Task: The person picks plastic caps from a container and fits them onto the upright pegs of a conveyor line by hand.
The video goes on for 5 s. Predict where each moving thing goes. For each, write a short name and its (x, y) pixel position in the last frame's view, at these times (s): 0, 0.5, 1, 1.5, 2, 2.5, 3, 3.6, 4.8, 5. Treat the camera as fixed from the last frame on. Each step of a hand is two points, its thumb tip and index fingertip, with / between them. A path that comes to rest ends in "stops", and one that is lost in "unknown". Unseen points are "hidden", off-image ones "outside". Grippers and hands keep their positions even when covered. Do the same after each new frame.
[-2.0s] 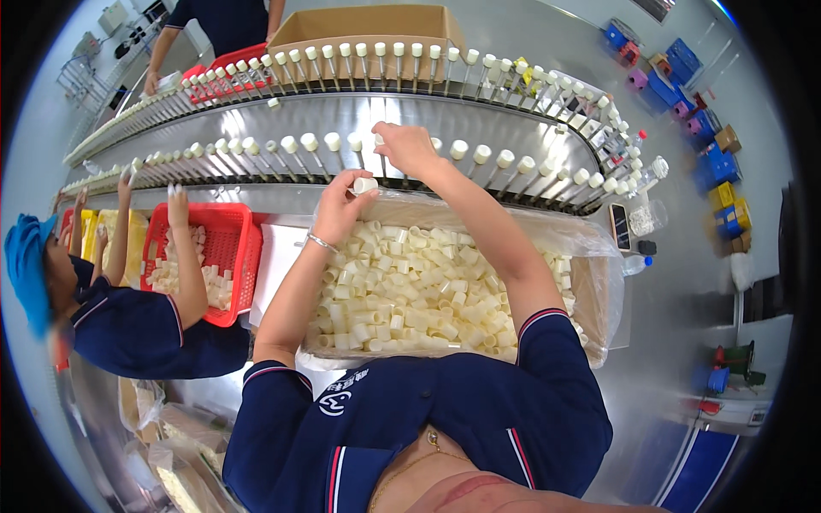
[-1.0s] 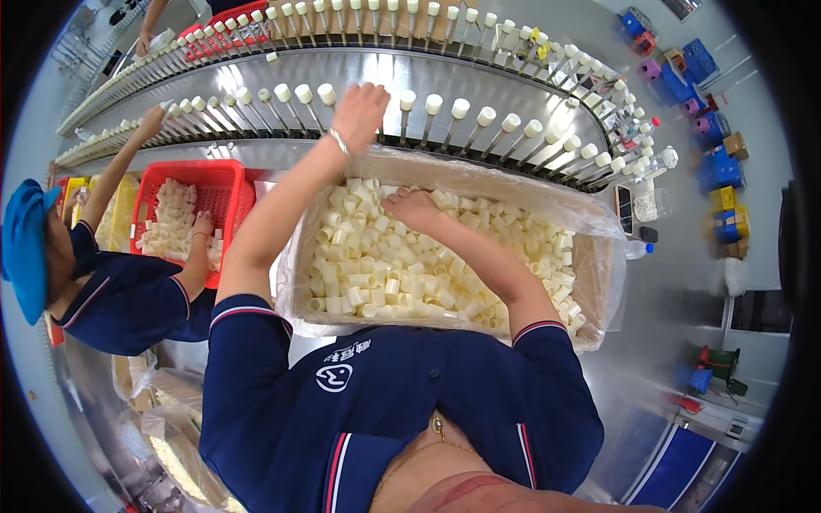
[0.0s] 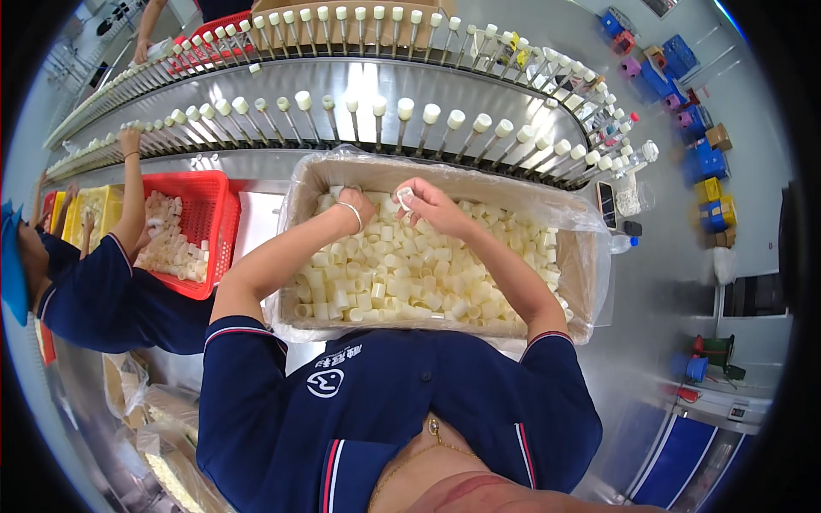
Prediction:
white plastic cap: hidden hidden hidden hidden (455, 201) (453, 159) hidden hidden hidden hidden
white plastic cap: hidden hidden hidden hidden (400, 213) (419, 195) (349, 127) (392, 102) hidden hidden
white plastic cap: hidden hidden hidden hidden hidden hidden hidden hidden (400, 190) (360, 142)
left hand: (357, 216)/(357, 213) (355, 204)/(361, 186) (374, 110)/(368, 94) (403, 207)/(411, 202) (393, 212)/(407, 201) (417, 206)/(427, 190) (357, 138)/(349, 122) (390, 113)/(393, 96) (408, 203)/(406, 184) (374, 159)/(372, 139)
right hand: (403, 200)/(395, 189) (370, 112)/(376, 98) (410, 162)/(410, 148) (412, 221)/(409, 203) (448, 204)/(449, 195) (451, 163)/(449, 151) (383, 115)/(389, 102) (431, 180)/(434, 167) (420, 132)/(415, 109) (429, 114)/(430, 98)

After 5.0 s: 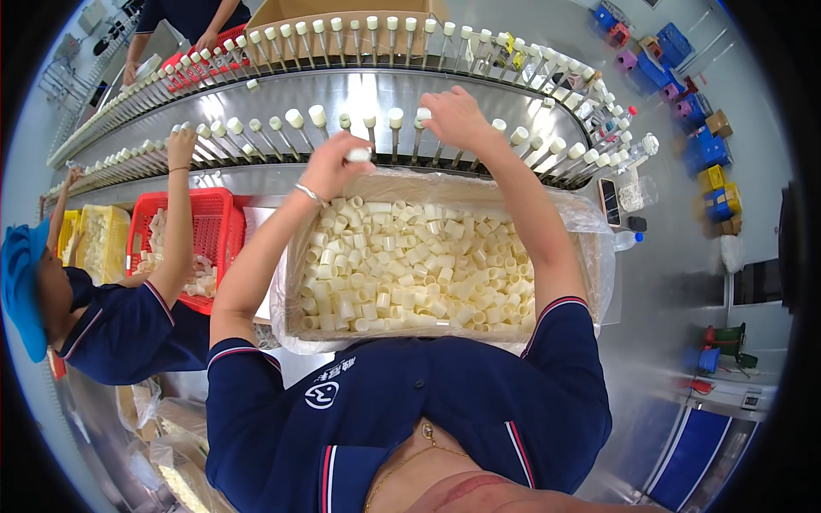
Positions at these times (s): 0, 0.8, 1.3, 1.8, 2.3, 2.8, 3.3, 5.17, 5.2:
white plastic cap: hidden hidden (414, 222) (417, 118) hidden hidden hidden hidden hidden
white plastic cap: hidden hidden hidden (394, 182) (296, 121) hidden hidden hidden hidden
left hand: (372, 171)/(370, 151) (418, 183)/(428, 174) (381, 226)/(389, 216) (396, 196)/(396, 178) (313, 122)/(304, 107) (365, 125)/(370, 109) (401, 224)/(397, 215) (315, 115)/(315, 94) (329, 127)/(331, 108)
right hand: (426, 123)/(426, 107) (422, 231)/(427, 223) (422, 224)/(410, 209) (415, 123)/(417, 109) (431, 217)/(423, 211) (419, 231)/(415, 223) (430, 229)/(427, 214) (433, 249)/(427, 239) (432, 249)/(426, 240)

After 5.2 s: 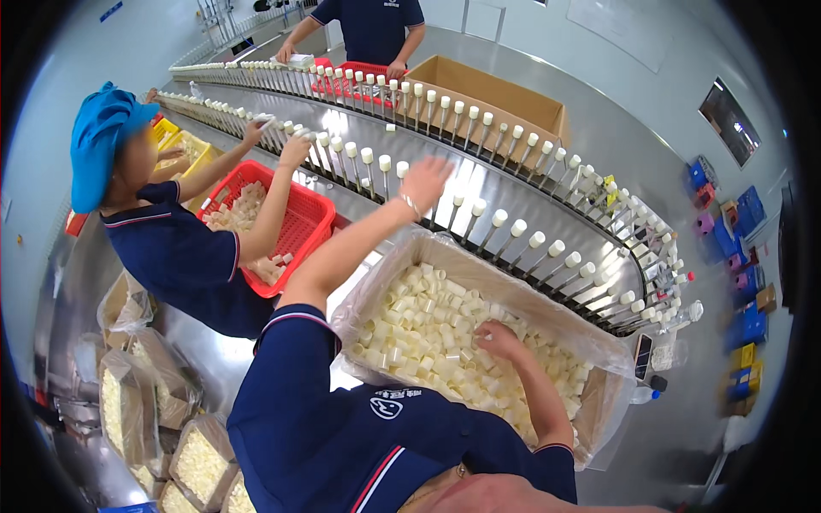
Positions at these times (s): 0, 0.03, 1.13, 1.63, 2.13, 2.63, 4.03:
white plastic cap: hidden hidden (458, 275) (463, 275) (467, 274) (430, 209) hidden
white plastic cap: hidden hidden (495, 296) (466, 250) hidden hidden hidden
left hand: (441, 184)/(449, 166) (449, 201)/(458, 185) (462, 288)/(470, 271) (455, 283)/(461, 267) (468, 283)/(470, 270) (438, 218)/(435, 201) (425, 316)/(439, 315)
right hand: (481, 341)/(479, 331) (480, 341)/(478, 331) (490, 305)/(492, 288) (462, 253)/(470, 241) (468, 337)/(473, 327) (461, 332)/(468, 325) (448, 375)/(448, 368)

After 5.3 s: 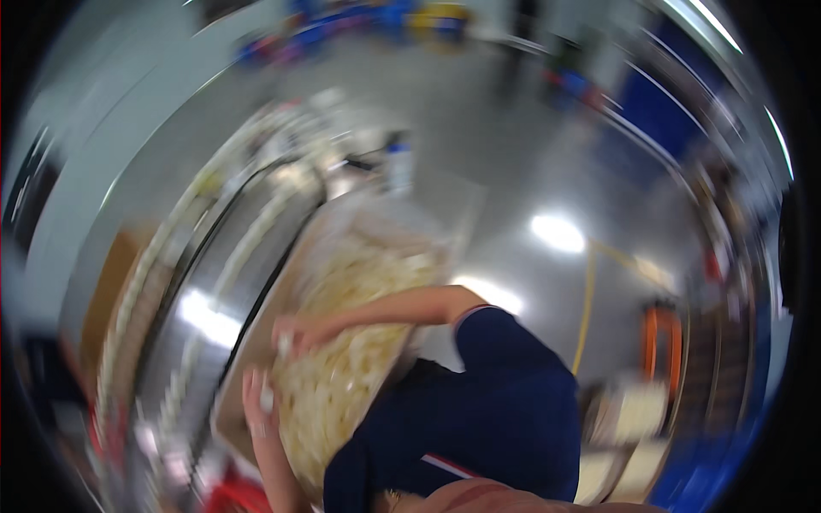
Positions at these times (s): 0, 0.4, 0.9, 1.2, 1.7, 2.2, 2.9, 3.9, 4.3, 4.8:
white plastic cap: (285, 342) (209, 332) (167, 382) (178, 380) hidden hidden hidden hidden hidden hidden
white plastic cap: hidden (238, 384) (219, 386) (215, 395) (212, 396) hidden hidden hidden hidden hidden
white plastic cap: (267, 399) (252, 399) (236, 399) (231, 404) (228, 405) (222, 398) (217, 390) hidden hidden hidden
white plastic cap: hidden hidden hidden hidden hidden hidden hidden (314, 363) (310, 362) (224, 357)
left hand: (259, 379)/(255, 370) (228, 379)/(239, 373) (204, 394)/(220, 376) (198, 405)/(211, 381) (196, 403)/(211, 390) (203, 399)/(212, 388) (208, 397)/(202, 375) (170, 446)/(159, 446) (173, 429)/(165, 428) (262, 387)/(257, 380)
right hand: (290, 354)/(280, 347) (206, 316)/(207, 333) (176, 390)/(165, 381) (188, 385)/(179, 376) (217, 397)/(202, 397) (199, 356)/(191, 347) (321, 346)/(309, 345) (321, 366)/(307, 363) (320, 365)/(305, 363) (227, 361)/(218, 363)

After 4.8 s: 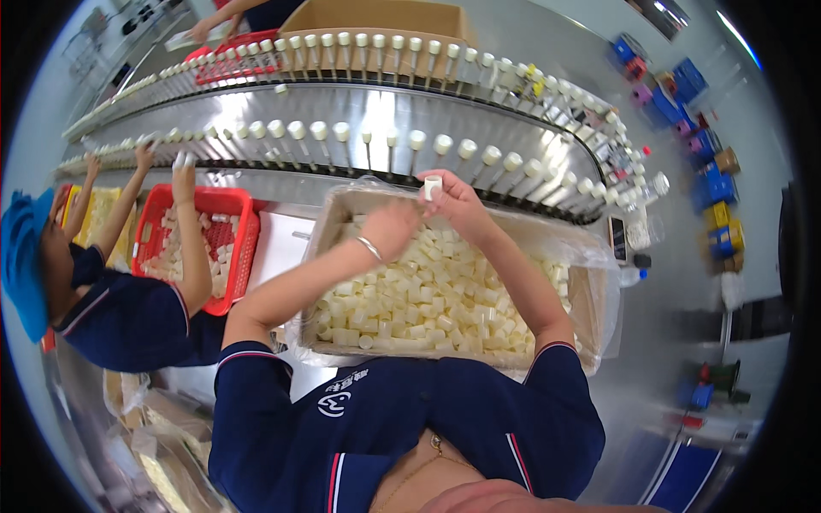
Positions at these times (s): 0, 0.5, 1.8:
white plastic cap: (432, 187) (318, 122) hidden
left hand: (400, 229)/(405, 221) (400, 277)/(415, 267) (401, 206)/(408, 206)
right hand: (431, 193)/(421, 180) (321, 132)/(319, 118) (418, 244)/(413, 227)

